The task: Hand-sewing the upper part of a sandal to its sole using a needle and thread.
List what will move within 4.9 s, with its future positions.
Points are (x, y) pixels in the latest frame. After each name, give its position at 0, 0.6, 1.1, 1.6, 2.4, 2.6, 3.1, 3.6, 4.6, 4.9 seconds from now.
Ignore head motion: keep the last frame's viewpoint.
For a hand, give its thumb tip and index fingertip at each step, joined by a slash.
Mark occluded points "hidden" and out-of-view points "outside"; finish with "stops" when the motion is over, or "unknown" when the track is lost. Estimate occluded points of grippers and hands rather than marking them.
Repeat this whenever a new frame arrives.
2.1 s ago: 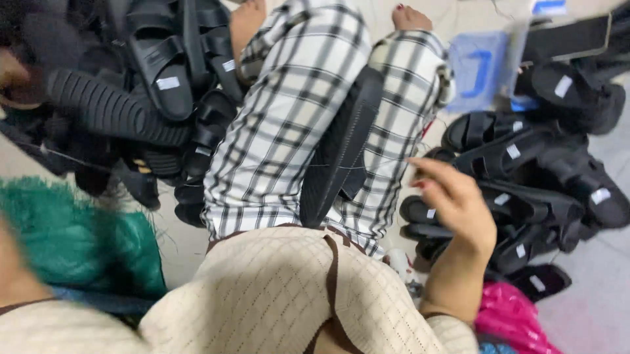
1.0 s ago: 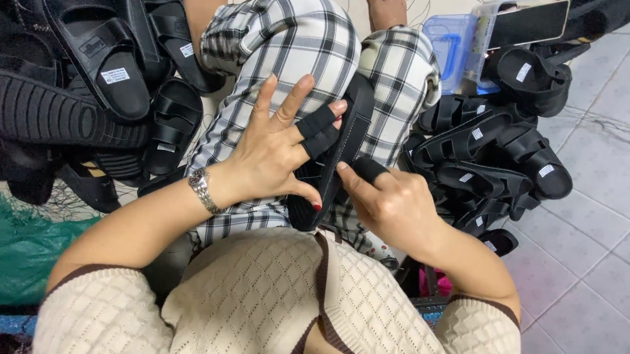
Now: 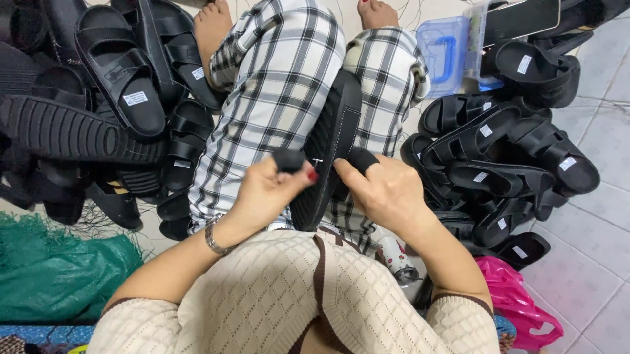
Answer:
wooden-handled sewing awl: (346, 167) (371, 191) (386, 194) (487, 190) (391, 148) (435, 136) (376, 167) (365, 170) (351, 164) (401, 206)
thin sewing thread: (316, 165) (332, 173) (353, 175) (348, 168) (345, 158) (337, 162) (332, 163) (322, 163) (315, 157) (340, 164)
left hand: (311, 172)/(311, 158) (327, 210)/(308, 135) (333, 204)/(320, 144) (214, 124)/(211, 93) (314, 190)/(283, 208) (249, 190)/(237, 199) (316, 196)/(337, 102) (326, 194)/(343, 111) (336, 195)/(314, 172) (325, 191)/(310, 148)
right hand: (352, 168)/(337, 159) (346, 185)/(341, 178) (381, 190)/(376, 181) (482, 169)/(491, 141) (362, 131)/(361, 138) (414, 132)/(429, 104) (377, 179)/(355, 156) (376, 192)/(349, 160) (370, 174)/(349, 155) (415, 218)/(401, 196)

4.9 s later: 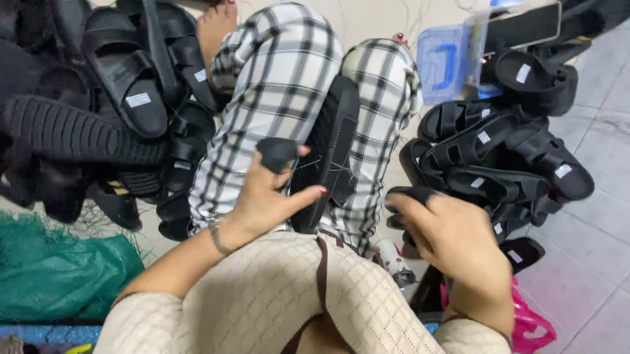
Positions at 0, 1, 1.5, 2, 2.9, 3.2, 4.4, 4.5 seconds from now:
wooden-handled sewing awl: (396, 207) (409, 184) (370, 192) (421, 176) (434, 136) (371, 167) (345, 159) (348, 159)
thin sewing thread: (335, 167) (349, 180) (342, 171) (336, 165) (335, 160) (322, 165) (311, 179) (318, 162)
left hand: (321, 194)/(305, 151) (335, 201)/(325, 141) (313, 176)/(313, 158) (235, 139)/(236, 113) (236, 195)/(222, 206) (272, 150)/(255, 85) (302, 202)/(296, 187) (300, 195)/(311, 182)
right hand: (409, 219)/(395, 198) (384, 202)/(385, 202) (379, 195)/(375, 183) (414, 182)/(410, 149) (409, 127)/(429, 100) (367, 176)/(348, 156) (349, 164)/(349, 154) (355, 166)/(347, 158)

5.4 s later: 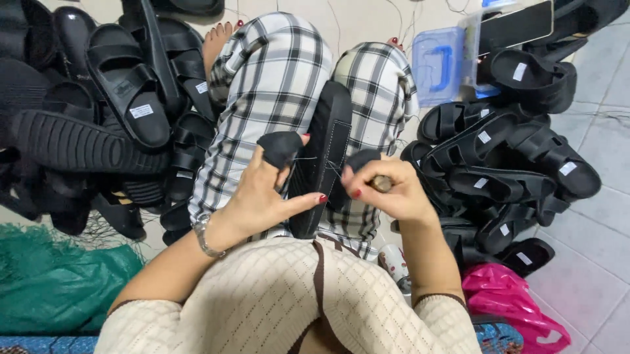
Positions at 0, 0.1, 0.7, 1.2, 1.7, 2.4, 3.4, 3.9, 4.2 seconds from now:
wooden-handled sewing awl: (380, 183) (395, 198) (482, 167) (401, 170) (427, 124) (365, 159) (340, 157) (343, 158) (392, 191)
thin sewing thread: (333, 165) (340, 175) (326, 160) (337, 165) (330, 160) (317, 163) (314, 159) (312, 161) (335, 161)
left hand: (322, 201)/(305, 136) (325, 196)/(309, 136) (174, 128)/(158, 129) (305, 189)/(318, 177) (260, 197)/(243, 216) (311, 191)/(328, 105) (303, 173)/(302, 155) (328, 190)/(310, 169) (306, 191)/(286, 145)
right hand: (347, 193)/(349, 196) (366, 212)/(364, 214) (479, 154)/(485, 121) (376, 178)/(368, 183) (410, 113)/(408, 105) (367, 171)/(343, 152) (348, 162)/(343, 156) (349, 165)/(329, 155) (384, 208)/(378, 166)

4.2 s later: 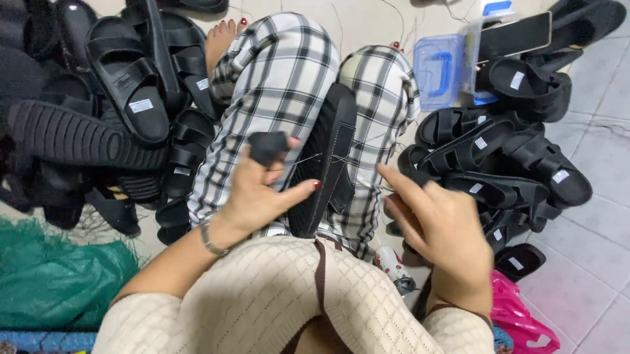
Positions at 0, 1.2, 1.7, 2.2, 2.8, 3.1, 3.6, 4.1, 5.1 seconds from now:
wooden-handled sewing awl: (396, 191) (389, 174) (389, 176) (349, 159) (378, 168) (422, 181) (360, 176) (371, 172) (351, 131)
left hand: (309, 189)/(291, 143) (256, 140)/(237, 129) (258, 138)/(252, 114) (323, 186)/(317, 137) (339, 184)/(328, 130) (303, 160)/(278, 115) (308, 160)/(298, 134) (315, 164)/(298, 151) (336, 237)/(313, 182)
right hand: (387, 207)/(383, 166) (390, 147)/(384, 145) (360, 174)/(378, 141) (351, 159)/(353, 160) (374, 170)/(370, 179) (411, 183)/(407, 166) (375, 161)/(358, 144) (350, 167)/(358, 133) (331, 128)/(363, 75)

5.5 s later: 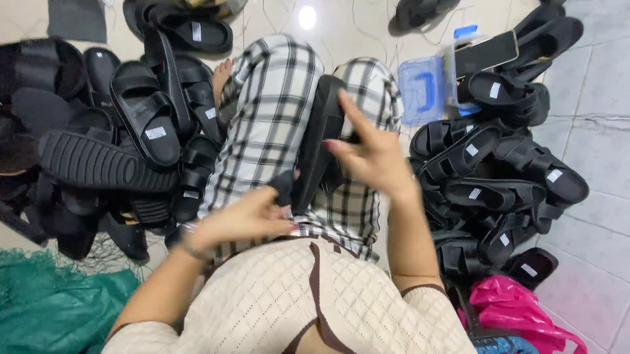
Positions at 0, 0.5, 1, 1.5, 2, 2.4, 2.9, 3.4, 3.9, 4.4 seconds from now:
black sandal with white stitching: (319, 146) (311, 151) (306, 149) (306, 144) (311, 138) (317, 144) (319, 148) stops
wooden-handled sewing awl: (356, 148) (350, 157) (350, 160) (334, 154) (332, 145) (385, 177) (433, 176) (347, 169) (363, 165) (382, 126)
thin sewing thread: hidden (312, 154) (304, 153) (301, 152) (308, 143) (323, 149) (327, 152) (324, 149) (325, 147) (338, 132)
left hand: (288, 231)/(289, 206) (296, 181)/(303, 100) (302, 181)/(314, 108) (310, 183)/(313, 104) (299, 154)/(303, 145) (316, 169)/(303, 125) (314, 171)/(303, 126) (302, 150)/(299, 127) (293, 169)/(269, 173) (317, 161)/(283, 177)
right hand: (333, 148)/(342, 96) (351, 167)/(330, 145) (354, 169)/(325, 144) (335, 163)/(320, 140) (338, 150)/(333, 139) (395, 186)/(374, 161) (417, 198)/(415, 196) (349, 163)/(340, 147) (339, 159)/(343, 152) (363, 111)/(360, 121)

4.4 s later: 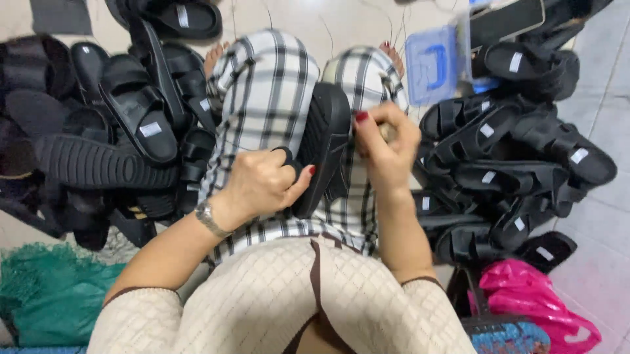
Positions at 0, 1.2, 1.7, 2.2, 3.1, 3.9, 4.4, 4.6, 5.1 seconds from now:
black sandal with white stitching: (323, 150) (310, 152) (313, 153) (314, 150) stops
wooden-handled sewing awl: (386, 131) (353, 158) (335, 153) (327, 159) (410, 178) (451, 169) (389, 137) (388, 131) (402, 159)
thin sewing thread: (337, 138) (304, 155) (303, 153) (306, 153) (329, 154) (321, 142) (321, 147) (333, 131) (322, 142)
left hand: (314, 170)/(279, 186) (312, 176)/(317, 104) (292, 150)/(277, 147) (318, 179)/(292, 171) (307, 180)/(273, 118) (176, 94)/(153, 91) (302, 158)/(286, 144) (311, 163)/(276, 179) (188, 122)/(184, 128)
right hand: (363, 114)/(360, 124) (366, 170)/(329, 141) (347, 161)/(341, 145) (338, 164)/(322, 152) (379, 186)/(399, 142) (444, 136)/(439, 117) (369, 129)/(357, 142) (363, 110)/(355, 122) (397, 143)/(378, 124)

